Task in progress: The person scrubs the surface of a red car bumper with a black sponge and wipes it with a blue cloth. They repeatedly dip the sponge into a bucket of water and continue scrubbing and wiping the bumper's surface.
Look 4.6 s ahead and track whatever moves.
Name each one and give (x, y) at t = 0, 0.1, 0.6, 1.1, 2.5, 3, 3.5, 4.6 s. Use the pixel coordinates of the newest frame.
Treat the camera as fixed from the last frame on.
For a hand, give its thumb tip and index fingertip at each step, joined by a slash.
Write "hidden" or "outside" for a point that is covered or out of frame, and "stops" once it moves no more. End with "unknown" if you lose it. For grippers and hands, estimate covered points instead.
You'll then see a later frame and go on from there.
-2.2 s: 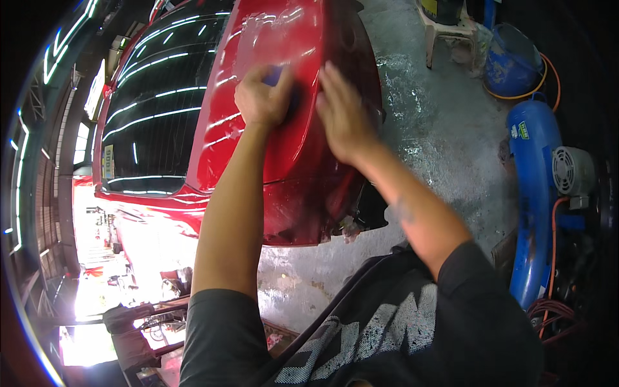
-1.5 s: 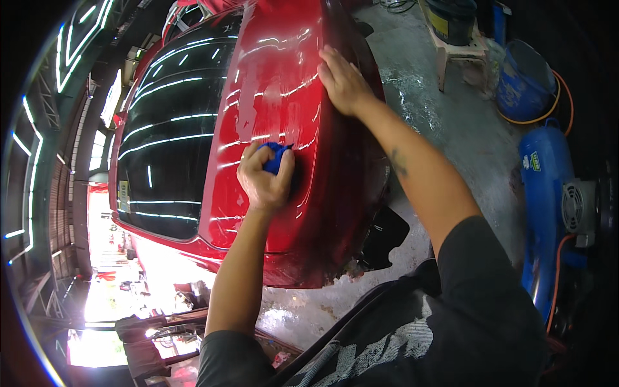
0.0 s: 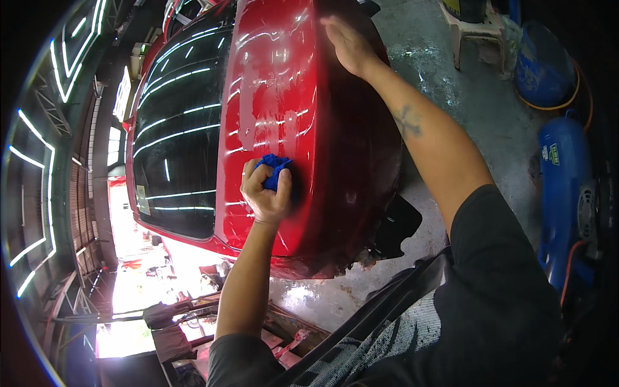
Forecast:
blue cloth: (273, 170) (270, 173) (268, 180) (269, 179) (288, 163) (299, 165) (294, 157) (289, 72)
left hand: (285, 169)/(271, 178) (283, 173)/(269, 181) (282, 181)/(268, 187) (281, 180)/(268, 188) (309, 169)/(288, 158) (315, 170)/(302, 165) (310, 163)/(294, 159) (305, 71)/(289, 78)
right hand: (323, 28)/(320, 17) (328, 44)/(329, 32) (321, 117)/(325, 87) (328, 183)/(331, 146) (322, 252)/(328, 222) (331, 255)/(336, 231) (350, 213)/(361, 187) (354, 104)/(358, 83)

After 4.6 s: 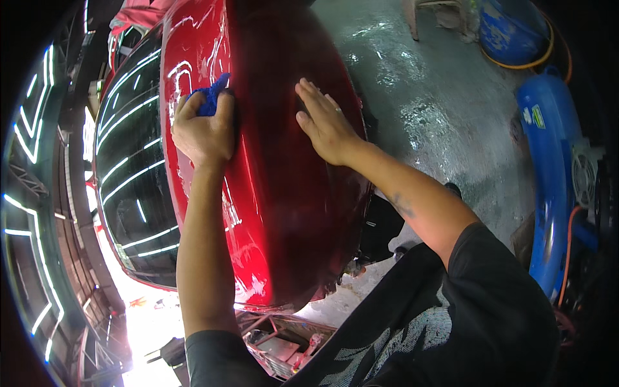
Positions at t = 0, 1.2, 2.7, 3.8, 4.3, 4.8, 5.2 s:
blue cloth: (209, 99) (213, 105) (207, 107) (213, 106) (210, 115) (210, 114) (209, 97)
black sponge pad: hidden hidden (324, 126) (300, 22) hidden hidden hidden
left hand: (226, 92)/(213, 105) (227, 99)/(222, 104) (224, 97)/(217, 105) (228, 105)/(222, 103) (224, 111)/(218, 118) (225, 113)/(220, 113) (225, 95)/(218, 94)
right hand: (299, 113)/(301, 84) (304, 105)/(304, 75) (305, 110)/(313, 112) (284, 17)/(300, 21) (276, 51)/(278, 27) (282, 59)/(288, 34) (289, 68)/(293, 43)

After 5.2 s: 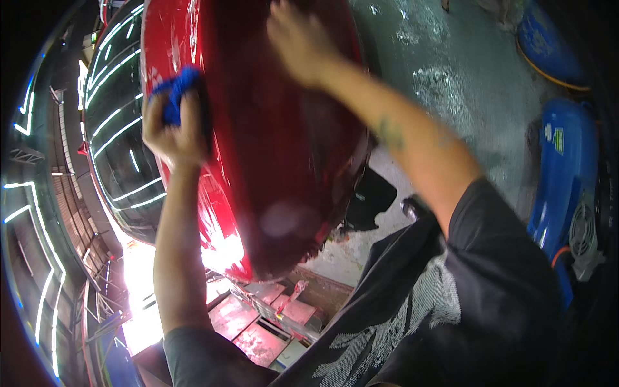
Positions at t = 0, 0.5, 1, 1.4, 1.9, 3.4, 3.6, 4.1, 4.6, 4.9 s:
blue cloth: (174, 95) (204, 142) (231, 217) (231, 213) (235, 211) (234, 213) (234, 211) (218, 163) (206, 133) (197, 116)
black sponge pad: hidden (319, 217) hidden hidden hidden hidden hidden (385, 143) (345, 126) (349, 153)
left hand: (191, 90)/(185, 88) (231, 133)/(205, 130) (247, 209)/(241, 211) (251, 211)/(240, 204) (250, 219)/(237, 206) (252, 216)/(238, 203) (252, 214)/(239, 201) (239, 148)/(228, 155) (224, 119)/(215, 128) (218, 100)/(204, 107)
right hand: (271, 44)/(279, 12) (309, 249)/(311, 218) (358, 154)/(363, 137) (359, 157)/(363, 140) (348, 160)/(345, 145) (338, 173)/(332, 151) (333, 157)/(327, 135) (386, 148)/(387, 141) (352, 134)/(355, 124) (352, 154)/(346, 136)

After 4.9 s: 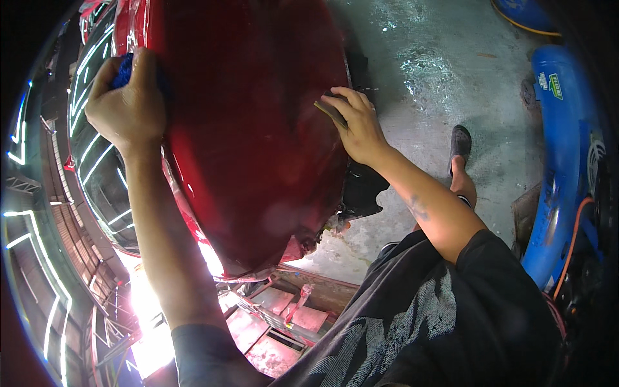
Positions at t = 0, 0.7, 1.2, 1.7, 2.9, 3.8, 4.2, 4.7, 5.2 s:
black sponge pad: (332, 114) (331, 117) (321, 117) (324, 130) (355, 98) (328, 138) (318, 121) (319, 135) (348, 90)
left hand: (146, 49)/(137, 65) (143, 47)/(139, 57) (143, 49)/(141, 57) (139, 52)/(140, 56) (137, 57)/(136, 62) (142, 47)/(138, 58) (145, 40)/(140, 54) (140, 50)/(136, 51) (139, 44)/(136, 54)
right hand: (335, 116)/(324, 94) (333, 113)/(319, 98) (316, 125)/(304, 104) (316, 129)/(303, 106) (359, 105)/(379, 105) (342, 138)/(310, 111) (336, 128)/(306, 103) (326, 134)/(303, 107) (341, 99)/(330, 75)

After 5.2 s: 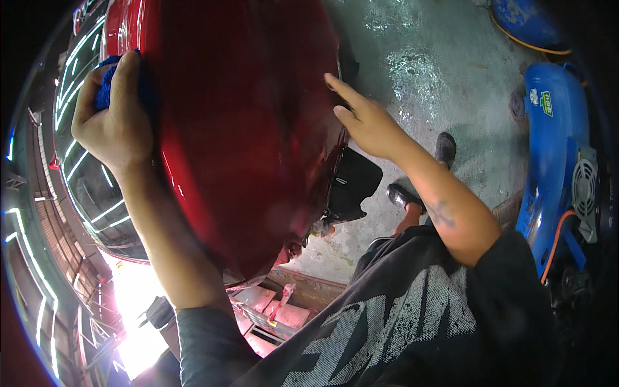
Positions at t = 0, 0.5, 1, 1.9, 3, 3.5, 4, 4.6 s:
blue cloth: (109, 84) (107, 80) (116, 89) (114, 96) stops
black sponge pad: (341, 103) hidden hidden hidden (314, 110) (310, 119) (294, 87) (276, 71)
left hand: (129, 52)/(126, 62) (131, 50)/(129, 60) (126, 61)/(127, 70) (109, 90)/(103, 77) (103, 92)/(108, 90) (106, 86)/(114, 85) (110, 74)/(115, 73) (110, 77)/(115, 74)
right hand: (334, 112)/(324, 86) (316, 120)/(316, 104) (313, 130)/(314, 113) (325, 60)/(326, 39) (303, 123)/(306, 81) (300, 129)/(299, 89) (285, 94)/(288, 60) (282, 86)/(278, 59)

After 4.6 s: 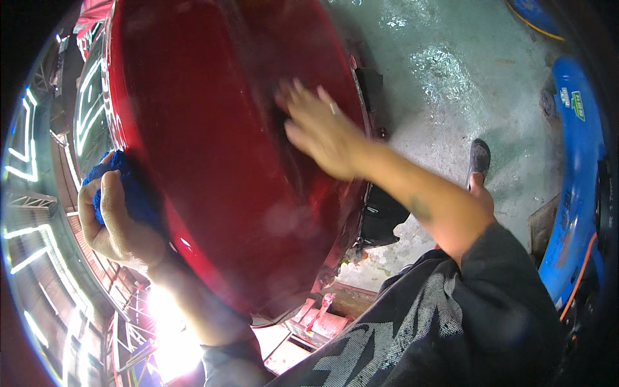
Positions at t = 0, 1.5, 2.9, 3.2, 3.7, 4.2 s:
blue cloth: (113, 192) (111, 192) (174, 93) (266, 68) (155, 53) (167, 41)
black sponge pad: (286, 116) (326, 78) (358, 118) (358, 145) (355, 126) (358, 121)
left hand: (104, 174)/(109, 167) (114, 193)/(118, 188) (201, 91)/(181, 93) (270, 65)/(254, 57) (262, 53)/(246, 46) (240, 54)/(248, 45)
right hand: (294, 137)/(288, 99) (319, 89)/(327, 58) (345, 132)/(351, 107) (355, 164)/(362, 131) (350, 139)/(354, 107) (355, 130)/(355, 101)

